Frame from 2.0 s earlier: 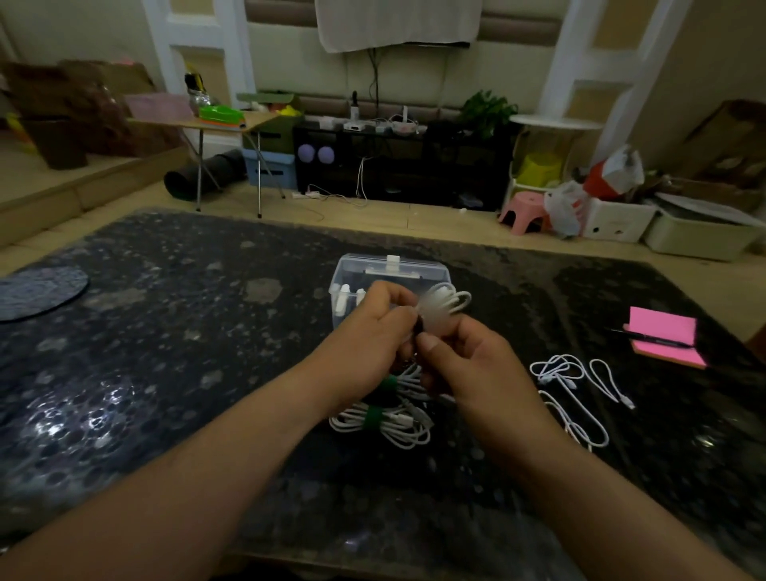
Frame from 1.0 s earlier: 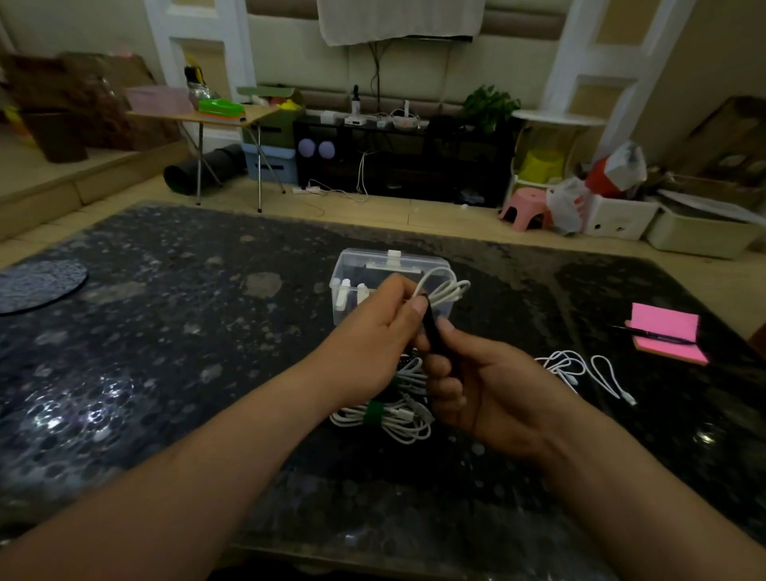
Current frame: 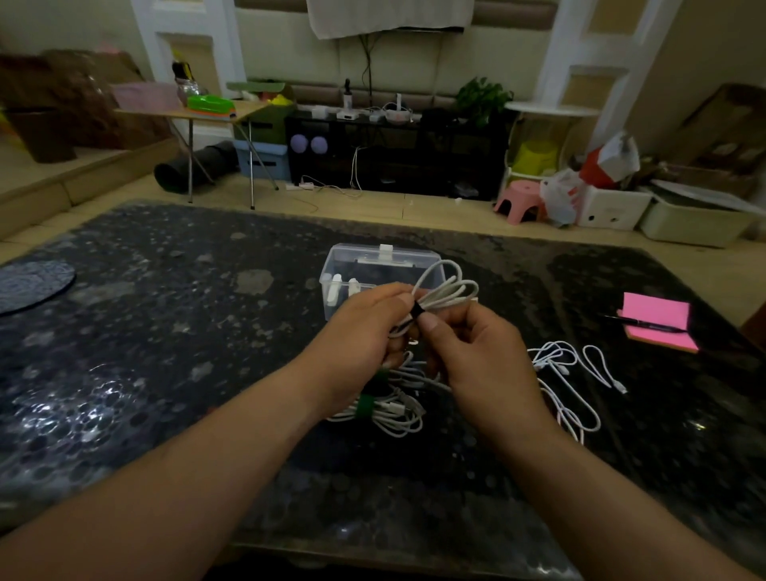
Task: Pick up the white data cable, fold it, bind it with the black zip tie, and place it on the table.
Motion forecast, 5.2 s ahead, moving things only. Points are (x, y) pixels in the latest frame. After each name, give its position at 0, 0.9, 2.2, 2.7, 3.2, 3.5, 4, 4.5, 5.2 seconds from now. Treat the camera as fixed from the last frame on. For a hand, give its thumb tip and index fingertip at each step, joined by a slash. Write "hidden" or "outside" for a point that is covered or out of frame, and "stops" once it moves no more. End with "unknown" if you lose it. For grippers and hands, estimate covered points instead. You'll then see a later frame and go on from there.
white data cable: (438, 294) (427, 280) (439, 292) (438, 306) (440, 300) (442, 295) (432, 313) (433, 318) (455, 290)
black cable tie: (416, 310) (410, 303) (405, 312) (401, 321) (401, 310) (403, 300) (395, 320) (398, 315) hidden
left hand: (404, 300)/(435, 309) (396, 285)/(401, 307) (394, 287)/(412, 292) (407, 295)/(417, 291) (388, 273)/(412, 293) (394, 273)/(407, 299) (400, 290)/(420, 304) (396, 281)/(392, 278) (410, 294)/(421, 309)
right hand: (424, 315)/(421, 328) (424, 304)/(413, 312) (407, 326)/(401, 278) (403, 339)/(398, 300) (406, 331)/(403, 299) (407, 323)/(398, 308) (392, 343)/(401, 290) (392, 340)/(400, 317) (415, 306)/(404, 300)

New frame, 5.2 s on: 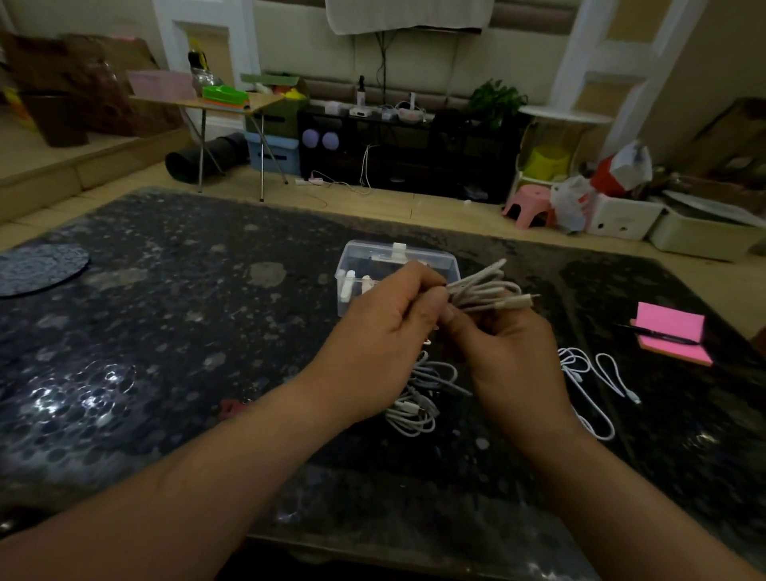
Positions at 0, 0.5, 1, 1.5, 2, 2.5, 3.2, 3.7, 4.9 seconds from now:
white data cable: (481, 291) (470, 298) (450, 302) (440, 304) (453, 316) (446, 304) (437, 295) (413, 343) (456, 361)
black cable tie: hidden hidden (422, 325) (415, 320) (429, 324) (427, 318) (406, 331) (394, 338) hidden
left hand: (435, 292)/(446, 309) (439, 338)/(432, 338) (432, 344)/(441, 335) (426, 348)/(425, 352) (430, 351)/(436, 374) (427, 322)/(432, 328) (419, 315)/(416, 332) (400, 355)/(397, 335) (474, 293)/(483, 315)
right hand: (439, 306)/(429, 299) (435, 321)/(433, 345) (430, 338)/(427, 346) (428, 334)/(428, 345) (436, 336)/(429, 327) (436, 319)/(428, 331) (434, 323)/(422, 333) (431, 341)/(433, 336) (536, 320)/(525, 323)

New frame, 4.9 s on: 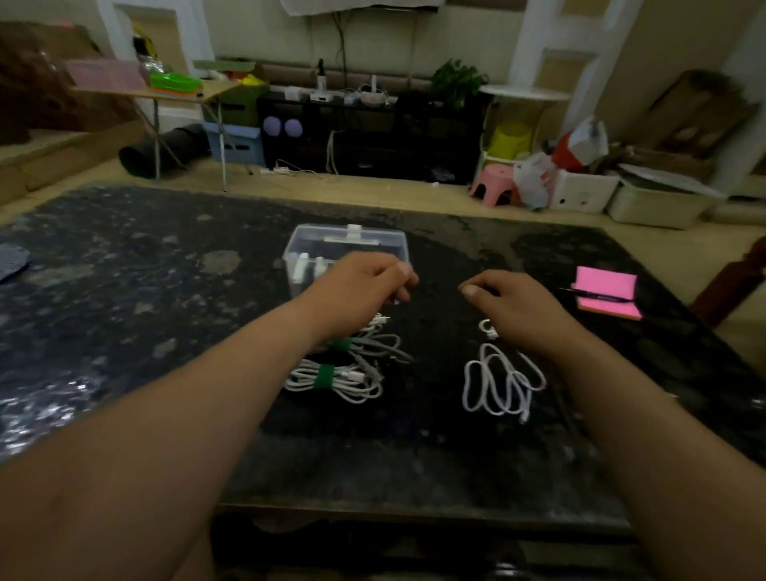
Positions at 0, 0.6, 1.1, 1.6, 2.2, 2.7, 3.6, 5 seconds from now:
white data cable: (500, 383) (512, 380) (475, 333) (426, 304) (236, 292) (237, 283) (273, 263) (129, 225)
black cable tie: hidden (247, 383) (247, 383) (247, 383) (247, 383) (247, 383) (247, 383) (245, 274)
left hand: (402, 262)/(414, 283) (500, 385)/(476, 379) (482, 339)/(480, 361) (415, 290)/(436, 299) (277, 264)/(294, 288) (292, 279)/(304, 297) (315, 271)/(329, 277) (188, 247)/(195, 260)
right hand: (466, 286)/(458, 290) (520, 377)/(525, 387) (469, 349)/(464, 359) (462, 306)/(460, 306) (284, 282)/(283, 274) (305, 276)/(293, 275) (319, 277)/(309, 280) (270, 286)/(255, 290)

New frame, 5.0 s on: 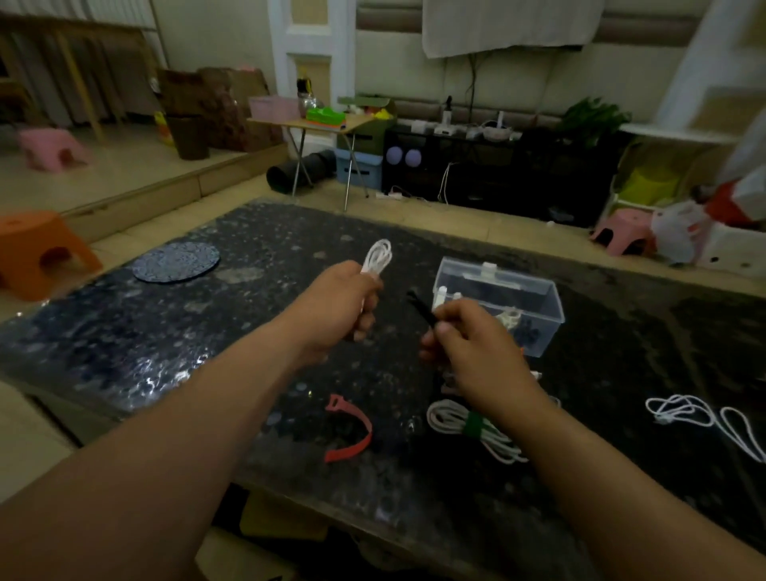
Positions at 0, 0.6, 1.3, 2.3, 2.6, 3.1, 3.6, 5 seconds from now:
white data cable: (375, 264) (523, 312) (529, 313) (533, 323) (540, 316) (530, 308) (516, 307) (544, 314)
black cable tie: (423, 310) (511, 315) (519, 318) (521, 327) (520, 323) (518, 329) (514, 317) (522, 322)
left hand: (376, 277)/(380, 290) (514, 324)/(515, 341) (511, 303)/(515, 324) (519, 305)/(545, 329) (518, 289)/(540, 339) (508, 315)/(515, 334) (505, 316)/(502, 340) (520, 298)/(525, 321)
right hand: (442, 325)/(430, 327) (518, 319)/(510, 346) (531, 327)/(527, 336) (534, 337)/(521, 317) (530, 333)/(518, 319) (530, 331)/(513, 345) (531, 332)/(520, 345) (529, 331)/(517, 317)

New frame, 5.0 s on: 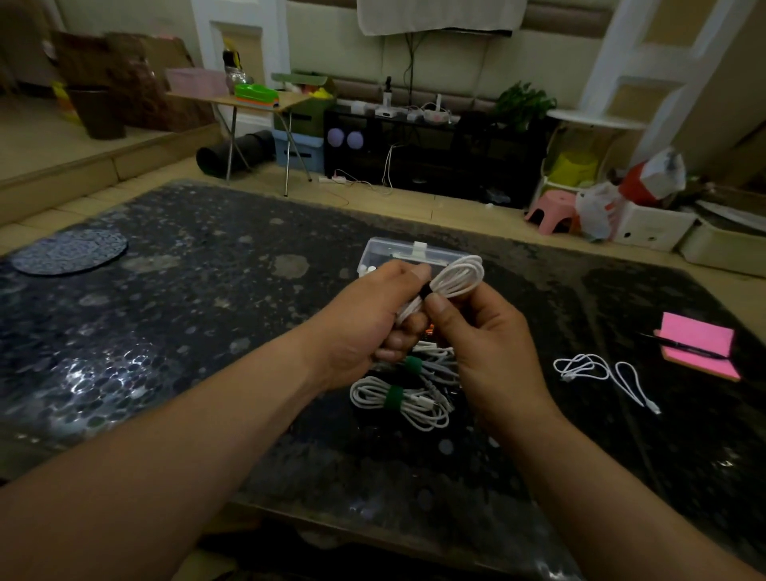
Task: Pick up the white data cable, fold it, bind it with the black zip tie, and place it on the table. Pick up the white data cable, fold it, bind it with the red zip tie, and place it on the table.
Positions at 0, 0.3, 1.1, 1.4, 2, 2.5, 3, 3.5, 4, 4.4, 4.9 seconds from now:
white data cable: (448, 283) (463, 278) (451, 297) (453, 288) (453, 286) (449, 293) (452, 288) (416, 327) (427, 335) (444, 331) (444, 331)
black cable tie: (426, 291) (439, 288) (433, 303) (430, 294) (436, 290) (435, 290) (433, 291) (417, 329) (412, 336) (414, 334) (417, 331)
left hand: (425, 268)/(431, 291) (433, 328)/(444, 281) (432, 316)/(431, 303) (424, 298)/(423, 317) (422, 286)/(432, 318) (437, 294)/(463, 334) (426, 300)/(422, 303) (406, 324)/(405, 323) (395, 320)/(404, 316) (436, 306)/(430, 310) (401, 288)/(401, 299)
right hand: (433, 300)/(422, 287) (447, 290)/(431, 295) (437, 311)/(423, 325) (441, 304)/(428, 317) (443, 295)/(429, 288) (447, 282)/(435, 311) (436, 269)/(417, 289) (446, 324)/(457, 330) (449, 329)/(448, 338) (491, 331)/(488, 340) (534, 319)/(527, 325)

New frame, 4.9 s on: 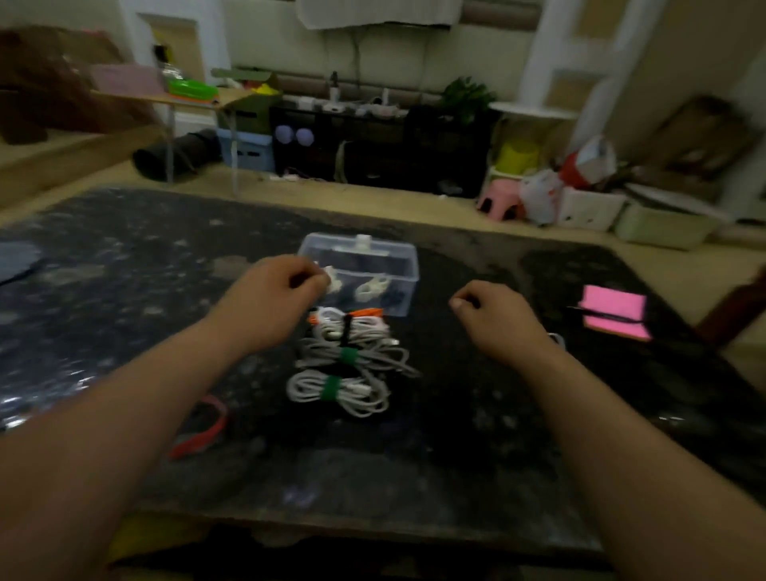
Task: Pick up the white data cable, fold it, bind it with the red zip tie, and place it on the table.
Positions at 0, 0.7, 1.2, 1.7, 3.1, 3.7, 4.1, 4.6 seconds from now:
white data cable: (558, 340) (511, 345) (490, 312) (493, 329) (467, 343) (433, 304) (455, 310) (460, 340)
left hand: (324, 279)/(326, 291) (481, 315)/(481, 325) (480, 298)/(497, 321) (481, 326)/(480, 307) (483, 336)/(467, 344) (454, 262)/(436, 288) (461, 301)/(448, 324) (471, 360)/(475, 335)
right hand: (458, 300)/(453, 306) (537, 363)/(546, 374) (521, 318)/(504, 313) (481, 308)/(469, 318) (476, 314)/(479, 308) (458, 326)/(457, 342) (472, 318)/(469, 316) (454, 301)/(451, 322)

